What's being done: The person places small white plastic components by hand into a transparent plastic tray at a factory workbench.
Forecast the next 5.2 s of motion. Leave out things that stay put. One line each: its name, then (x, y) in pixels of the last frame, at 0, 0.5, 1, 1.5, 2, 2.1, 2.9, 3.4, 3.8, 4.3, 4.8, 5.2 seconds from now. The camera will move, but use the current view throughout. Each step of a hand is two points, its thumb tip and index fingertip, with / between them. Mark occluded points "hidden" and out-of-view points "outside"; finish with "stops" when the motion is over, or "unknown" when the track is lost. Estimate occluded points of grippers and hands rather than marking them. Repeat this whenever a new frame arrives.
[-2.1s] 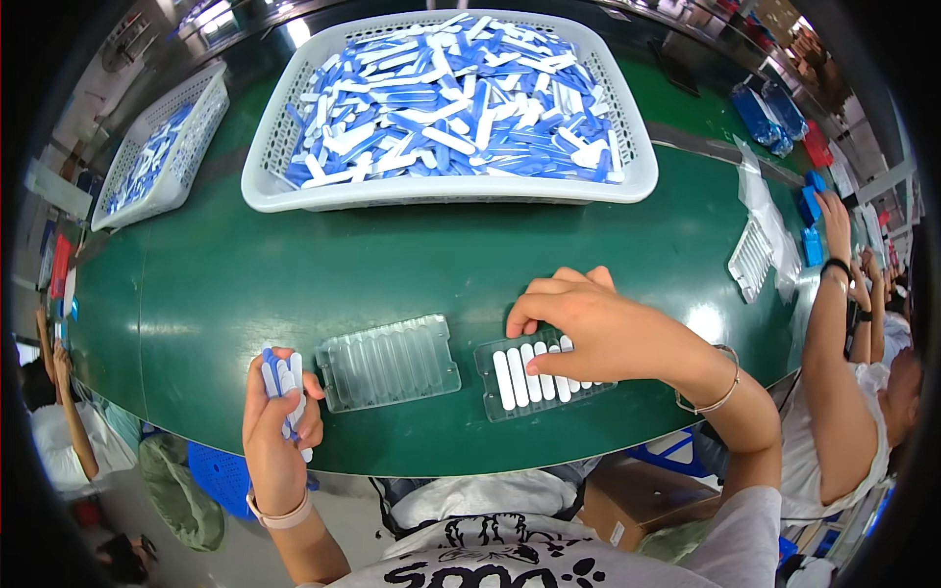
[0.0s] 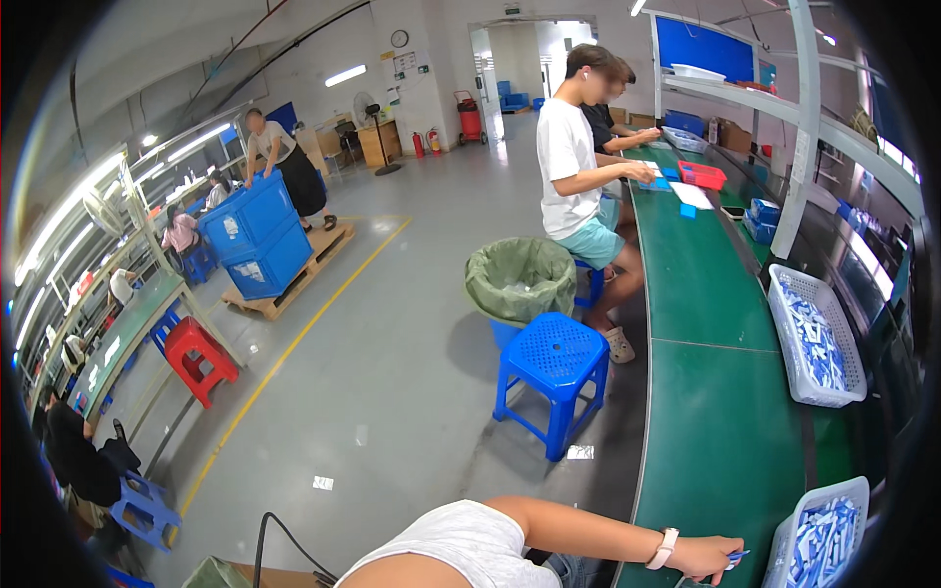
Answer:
bunch of blue and white plastic components: (734, 557) (734, 563) (717, 567) (705, 554) (683, 569) (680, 567) outside outside outside outside outside outside
left hand: (725, 576)/(729, 572) (722, 574)/(729, 571) (708, 574)/(721, 570) (702, 558)/(718, 555) (670, 575)/(688, 574) (668, 575)/(683, 573) outside outside outside outside outside outside

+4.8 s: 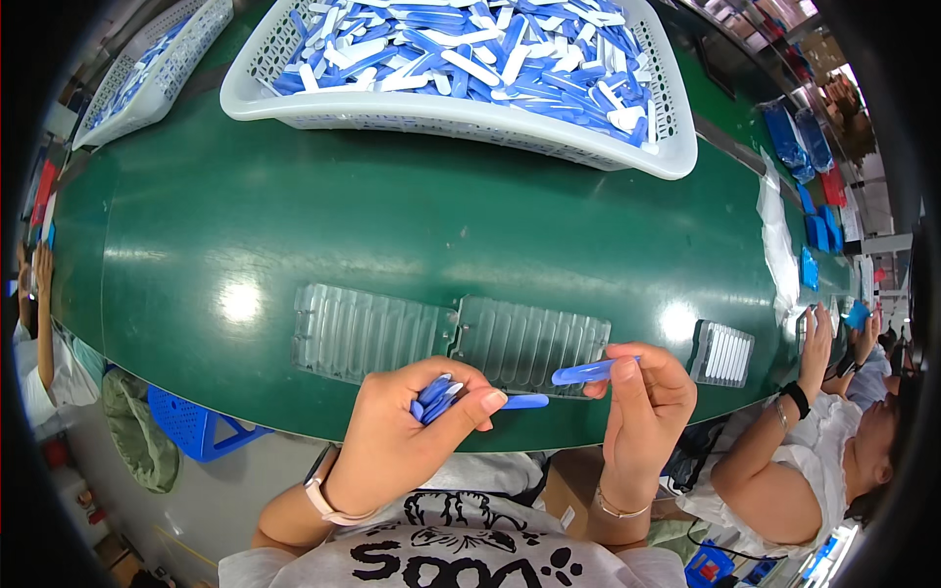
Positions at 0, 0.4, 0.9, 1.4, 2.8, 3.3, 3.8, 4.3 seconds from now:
bunch of blue and white plastic components: (440, 400) (459, 408) (445, 407) (458, 415) (464, 434) (433, 406) (446, 420) (449, 424)
blue and white plastic component: (593, 370) (553, 378) (587, 356) (582, 348) stops
blue and white plastic component: hidden (538, 398) (534, 393) (544, 401) (570, 347) stops
blue and white plastic component: hidden hidden hidden hidden (563, 405) (558, 344) stops
blue and white plastic component: hidden hidden hidden hidden (533, 433) (508, 394) (510, 447) (538, 341)
left hand: (496, 396)/(485, 396) (509, 414)/(508, 408) (491, 406)/(491, 404) (501, 417)/(501, 412) (503, 446)/(516, 406) (482, 414)/(489, 366) (490, 444)/(501, 427) (469, 443)/(500, 388)
right hand: (618, 362)/(609, 348) (572, 378)/(566, 363) (564, 420)/(582, 389) (554, 409)/(584, 377) (591, 402)/(600, 390) (556, 406)/(562, 372) (527, 444)/(525, 432) (547, 340)/(558, 305)

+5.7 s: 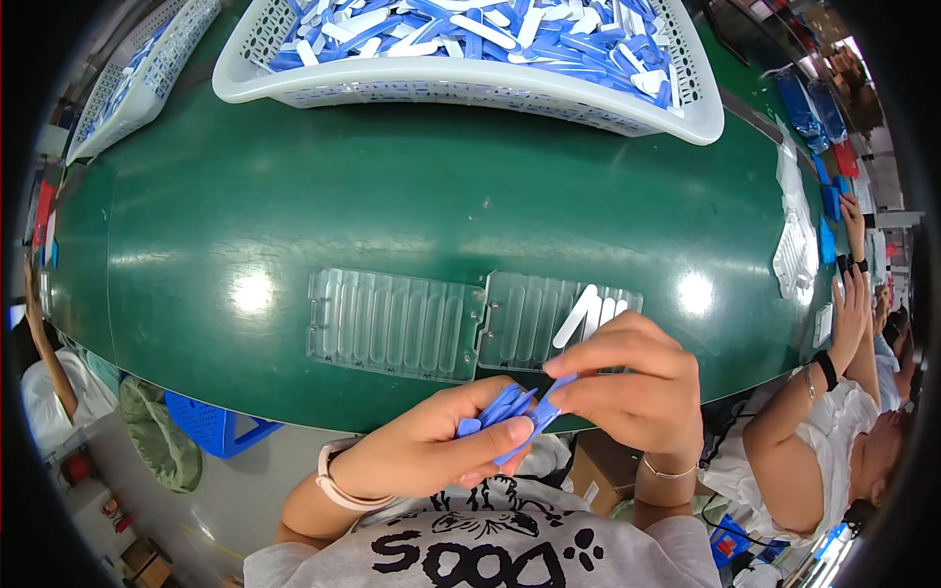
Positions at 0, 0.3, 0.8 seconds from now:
bunch of blue and white plastic components: (498, 415) (500, 398) (473, 370)
blue and white plastic component: hidden (540, 403) (566, 361)
left hand: (527, 420)/(543, 430) (531, 413)/(528, 403) (496, 385)/(501, 371)
right hand: (564, 398)/(558, 392) (557, 396)/(556, 373) (600, 365)/(612, 344)

